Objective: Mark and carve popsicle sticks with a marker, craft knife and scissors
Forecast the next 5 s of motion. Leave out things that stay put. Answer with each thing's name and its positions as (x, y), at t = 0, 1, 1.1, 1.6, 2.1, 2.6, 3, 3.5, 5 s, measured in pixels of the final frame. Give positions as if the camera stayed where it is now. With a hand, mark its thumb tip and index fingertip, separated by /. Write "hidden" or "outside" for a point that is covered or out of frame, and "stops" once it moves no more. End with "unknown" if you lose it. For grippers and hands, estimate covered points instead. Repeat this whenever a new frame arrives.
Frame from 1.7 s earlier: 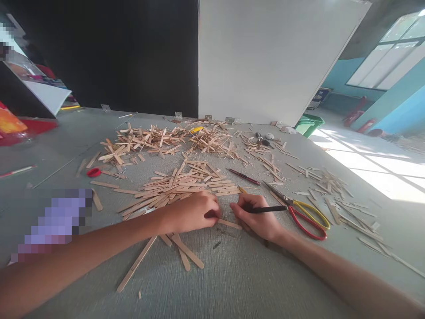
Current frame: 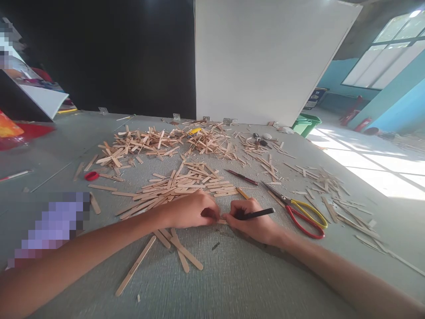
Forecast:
black marker pen: (251, 215) (250, 212) (251, 213) (250, 213) (250, 213) (250, 212) (249, 212) (260, 207) (251, 212)
left hand: (214, 221)/(219, 226) (212, 217)/(213, 221) (212, 219)/(213, 220) (212, 222)/(215, 224) stops

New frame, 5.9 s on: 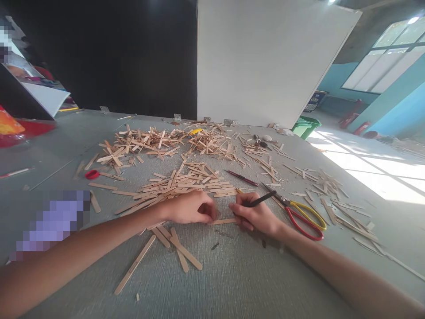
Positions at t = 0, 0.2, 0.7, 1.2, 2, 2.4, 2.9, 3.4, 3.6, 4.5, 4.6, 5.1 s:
short wooden popsicle stick: (223, 222) (223, 221) (223, 218) (223, 218) (223, 218) (223, 218) (224, 205) (223, 205) (223, 210) (225, 216) stops
black marker pen: (257, 201) (259, 197) (254, 211) (250, 211) (250, 210) (250, 210) (260, 200) stops
left hand: (211, 223)/(213, 225) (211, 214)/(215, 220) (218, 223)/(218, 222) (217, 222)/(220, 222) (218, 223)/(217, 223) (219, 222)/(217, 223) (212, 209)/(213, 213) (215, 208)/(214, 212) (212, 210)/(216, 215) (213, 216)/(215, 222) (213, 215)/(215, 222) (211, 211)/(214, 219)
right hand: (226, 207)/(240, 216) (234, 192)/(243, 205) (223, 214)/(234, 220) (223, 214)/(235, 221) (223, 214)/(235, 221) (223, 214)/(236, 222) (229, 199)/(239, 211) (229, 199)/(240, 210) (229, 198)/(240, 211) (229, 203)/(240, 212) (229, 203)/(240, 212) (230, 198)/(241, 210)

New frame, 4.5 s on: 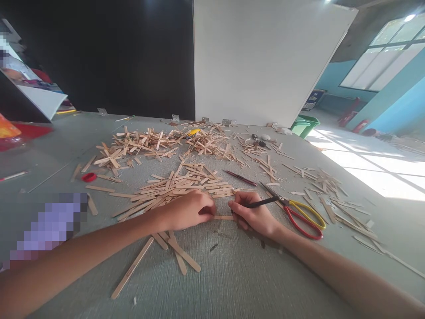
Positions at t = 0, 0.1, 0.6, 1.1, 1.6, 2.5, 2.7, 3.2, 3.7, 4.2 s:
short wooden popsicle stick: (223, 217) (223, 218) (223, 217) (222, 218) (225, 226) (218, 221) (221, 223) stops
black marker pen: (258, 204) (258, 204) (258, 202) (253, 212) (255, 203) (257, 203) (252, 208) (248, 209) stops
left hand: (211, 217)/(213, 224) (211, 216)/(214, 223) (210, 212)/(212, 220) (213, 219)/(215, 223) (213, 217)/(216, 225) (226, 241)/(216, 213) (227, 246)/(222, 212) (226, 249)/(223, 211) (226, 249)/(221, 213) (226, 248)/(220, 213)
right hand: (227, 204)/(239, 213) (227, 203)/(239, 213) (228, 199)/(239, 211) (221, 214)/(234, 220) (224, 204)/(237, 213) (227, 202)/(237, 212) (223, 212)/(234, 215) (217, 211)/(231, 221) stops

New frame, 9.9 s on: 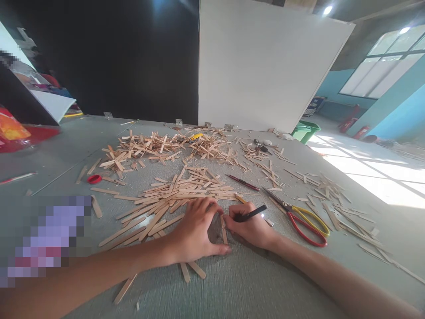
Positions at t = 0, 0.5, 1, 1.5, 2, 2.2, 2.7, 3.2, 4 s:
short wooden popsicle stick: (224, 230) (224, 230) (224, 230) (224, 230) (223, 234) (218, 225) stops
black marker pen: (248, 215) (248, 215) (250, 217) (248, 217) (255, 211) (256, 211) (256, 216) (232, 220) (210, 193)
left hand: (230, 253)/(224, 218) (229, 254)/(225, 218) (230, 252)/(224, 219) (229, 252)/(225, 219) (219, 216)/(222, 217) (207, 203)/(216, 207) (209, 193)/(213, 209) (205, 191)/(189, 217) (249, 308)/(265, 296)
right hand: (225, 219)/(238, 229) (223, 219)/(238, 230) (223, 220)/(237, 230) (224, 220)/(236, 230) (225, 209)/(237, 221) (227, 204)/(233, 214) (226, 208)/(231, 216) (230, 210)/(224, 202) (227, 283)/(210, 286)

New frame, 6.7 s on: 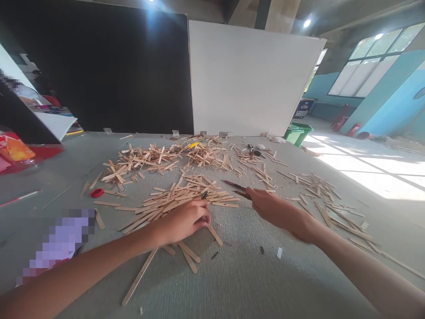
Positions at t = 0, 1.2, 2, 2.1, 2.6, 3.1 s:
short wooden popsicle stick: (214, 233) (224, 232) (227, 231) (226, 234) (222, 232) (226, 233)
yellow-handled craft knife: hidden (249, 203) (257, 215) (251, 219) stops
left hand: (205, 222)/(210, 228) (218, 245)/(223, 235) (227, 253)/(231, 235) (225, 253)/(229, 237) (225, 254)/(230, 241) (226, 255)/(235, 235)

